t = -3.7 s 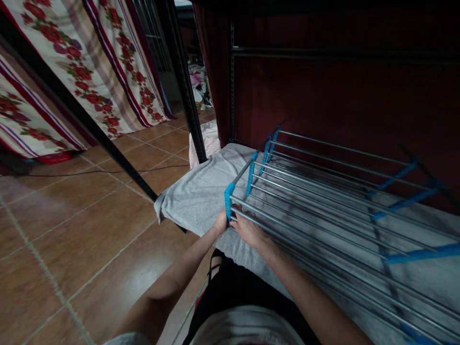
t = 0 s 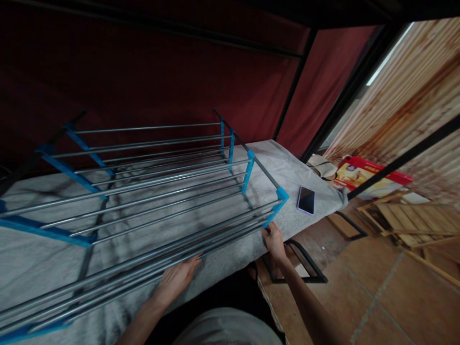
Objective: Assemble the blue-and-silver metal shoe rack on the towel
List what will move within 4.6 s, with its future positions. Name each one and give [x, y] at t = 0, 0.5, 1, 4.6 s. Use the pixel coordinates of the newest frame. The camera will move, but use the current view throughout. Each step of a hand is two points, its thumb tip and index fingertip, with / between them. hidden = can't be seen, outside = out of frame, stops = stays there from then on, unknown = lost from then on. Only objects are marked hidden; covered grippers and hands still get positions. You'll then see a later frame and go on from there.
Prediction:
blue-and-silver metal shoe rack: [169, 196] [170, 197] [170, 198] [182, 190]
left hand: [197, 263]/[201, 255] [197, 263]/[202, 255] [198, 263]/[202, 255] [85, 251]/[91, 245]
right hand: [264, 232]/[261, 224] [264, 231]/[261, 226] [263, 231]/[261, 225] [112, 239]/[115, 243]

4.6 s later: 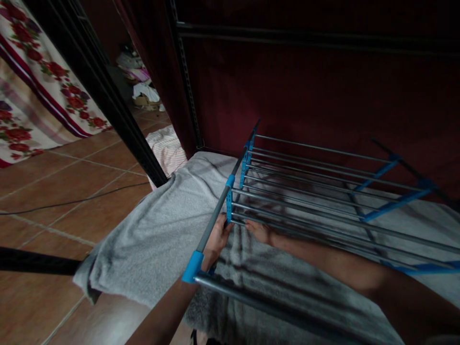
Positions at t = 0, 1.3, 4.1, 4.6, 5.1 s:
blue-and-silver metal shoe rack: [316, 216] [318, 213] [319, 232] [333, 239] [348, 252]
right hand: [247, 225]/[244, 228] [258, 231]/[257, 235] outside/[449, 337] unknown

